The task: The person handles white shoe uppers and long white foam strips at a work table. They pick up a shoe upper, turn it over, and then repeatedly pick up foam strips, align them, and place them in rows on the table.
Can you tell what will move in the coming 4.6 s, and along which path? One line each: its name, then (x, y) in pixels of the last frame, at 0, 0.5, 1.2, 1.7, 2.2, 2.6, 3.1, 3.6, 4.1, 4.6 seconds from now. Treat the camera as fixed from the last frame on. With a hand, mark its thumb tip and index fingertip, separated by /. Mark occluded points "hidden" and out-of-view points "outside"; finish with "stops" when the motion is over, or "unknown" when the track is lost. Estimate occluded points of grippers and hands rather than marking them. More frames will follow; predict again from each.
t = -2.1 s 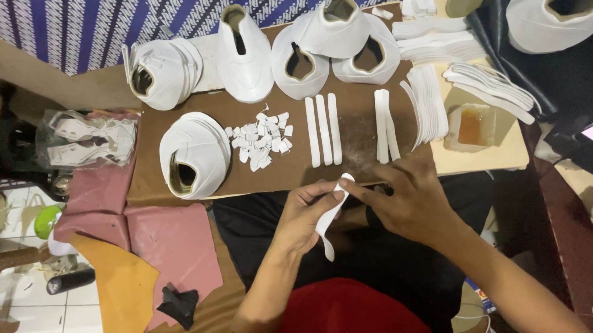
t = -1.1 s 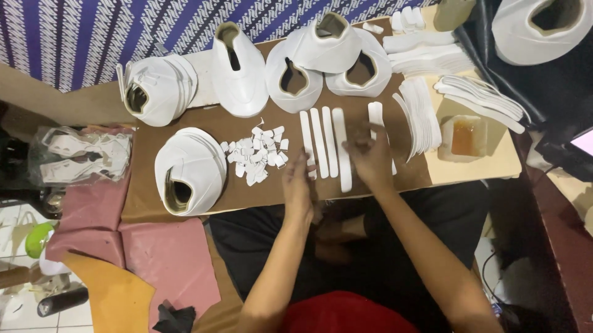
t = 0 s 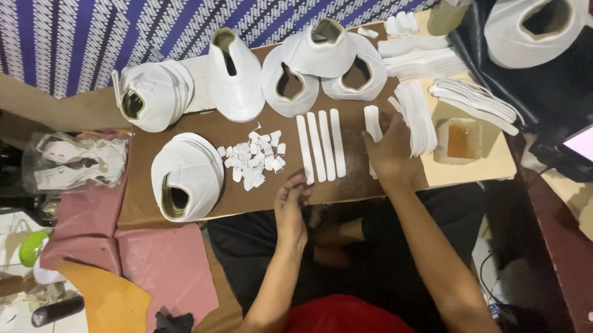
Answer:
long white foam strip: (373, 130) (373, 141) (369, 170) (357, 192) (399, 202) (394, 201) (409, 207) (363, 201) (400, 204) (396, 228)
left hand: (301, 187)/(303, 177) (311, 189)/(314, 178) (356, 160)/(349, 151) (325, 142)/(330, 149) (346, 183)/(351, 181) (373, 200)/(372, 185) (366, 189)/(374, 182) (349, 169)/(341, 159) (358, 186)/(377, 199) (379, 189)/(382, 191)
right hand: (365, 131)/(383, 117) (366, 136)/(393, 120) (353, 159)/(391, 136) (358, 196)/(385, 159) (414, 156)/(444, 127) (402, 145)/(418, 121) (388, 175)/(435, 140) (413, 201)/(454, 163) (372, 190)/(404, 158) (426, 201)/(430, 174)

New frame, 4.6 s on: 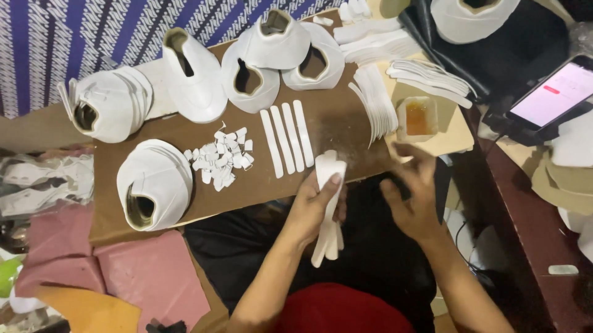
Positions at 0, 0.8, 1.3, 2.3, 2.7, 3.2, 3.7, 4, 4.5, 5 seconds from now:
long white foam strip: hidden (322, 219) (331, 211) (332, 218) (331, 220) (329, 221) (326, 218) (332, 203) (326, 134) (316, 130)
long white foam strip: (329, 207) (312, 205) (323, 197) (320, 203) (321, 203) (318, 202) (315, 200) (322, 202) (292, 212) (286, 203)
left hand: (337, 174)/(342, 176) (337, 191)/(337, 184) (342, 179)/(344, 182) (346, 189)/(350, 180) (348, 190)/(353, 184) (347, 190)/(352, 183) (339, 183)/(338, 182) (325, 172)/(327, 175) (287, 182)/(297, 174) (291, 173)/(303, 172)
right hand: (381, 181)/(383, 154) (391, 168)/(381, 169) (412, 136)/(418, 119) (367, 195)/(356, 173) (366, 202)/(355, 170) (373, 201)/(351, 180) (411, 182)/(442, 142) (334, 204)/(364, 164) (324, 127)/(355, 112) (313, 121)/(329, 121)

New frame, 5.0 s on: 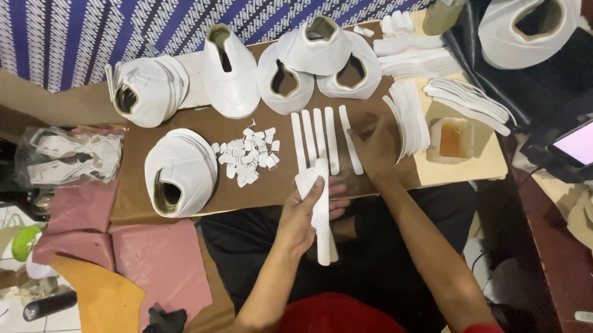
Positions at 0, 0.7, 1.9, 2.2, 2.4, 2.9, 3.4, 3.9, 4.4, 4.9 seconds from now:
long white foam strip: (322, 211) (330, 230) (327, 231) (343, 225) (357, 197) (366, 136) (363, 135) (367, 139) stops
long white foam strip: hidden hidden hidden hidden hidden (316, 218) (327, 206) (346, 213) (348, 224) (354, 236)
long white foam strip: (314, 209) (317, 214) (313, 218) (323, 204) (332, 211) (322, 226) (315, 194) (333, 197) (336, 200) (343, 209)
left hand: (323, 179)/(334, 180) (347, 205)/(343, 192) (340, 201)/(342, 195) (340, 184)/(347, 185) (312, 177)/(333, 183) (308, 186)/(321, 186) (325, 181)/(330, 181) (351, 185)/(350, 182) (357, 195)/(362, 190) (366, 209)/(373, 197)
right hand: (348, 130)/(364, 132) (372, 199)/(355, 187) (408, 186)/(415, 183) (343, 213)/(373, 182) (361, 187)/(383, 166) (369, 127)/(392, 116) (364, 129)/(385, 115) (444, 145)/(459, 137) (457, 161)/(460, 155) (410, 214)/(395, 193)

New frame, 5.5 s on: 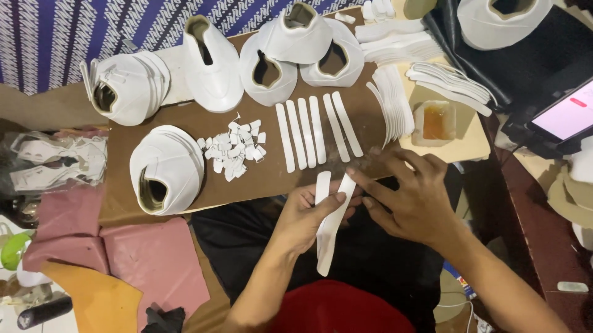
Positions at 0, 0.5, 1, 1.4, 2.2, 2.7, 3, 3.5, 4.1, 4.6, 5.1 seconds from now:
long white foam strip: (332, 222) (338, 209) (367, 141) (360, 123) stops
long white foam strip: (322, 195) (322, 209) (311, 198) (314, 211) (332, 204) (329, 216) (331, 218) (334, 219) (346, 189) (352, 122) (351, 121)
left hand: (345, 195)/(354, 187) (338, 182)/(343, 175) (303, 164)/(319, 163) (313, 178)/(323, 176) (347, 178)/(347, 173) (348, 192)/(347, 183) (349, 193)/(348, 183) (350, 188)/(351, 179) (353, 160)/(350, 164) (345, 140)/(341, 136) (343, 136)/(341, 136)
right hand: (367, 196)/(351, 171) (394, 196)/(404, 162) (365, 129)/(392, 102) (358, 108)/(377, 90) (371, 175)/(356, 163) (370, 176)/(343, 167) (368, 178)/(354, 173) (383, 172)/(346, 174) (355, 155)/(374, 123) (362, 101)/(384, 82) (370, 95)/(381, 74)

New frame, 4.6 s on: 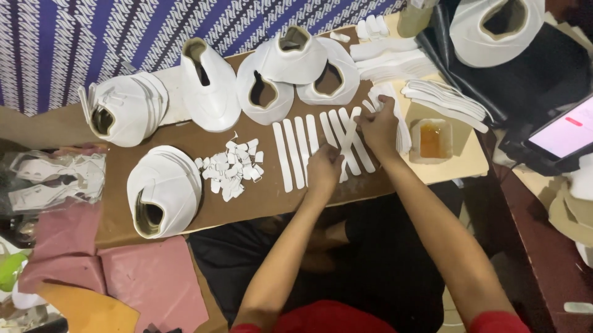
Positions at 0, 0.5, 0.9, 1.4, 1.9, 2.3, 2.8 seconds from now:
left hand: (342, 157)/(338, 153) (340, 152)/(338, 152) (397, 153)/(393, 141) (436, 165)/(424, 119) (433, 176)/(418, 123) (254, 147)/(256, 143) (248, 140)/(239, 134)
right hand: (358, 118)/(379, 99) (365, 112)/(375, 91) (472, 156)/(477, 133) (451, 162)/(447, 143) (481, 179)/(494, 160) (470, 173)/(477, 158) (438, 160)/(448, 151)

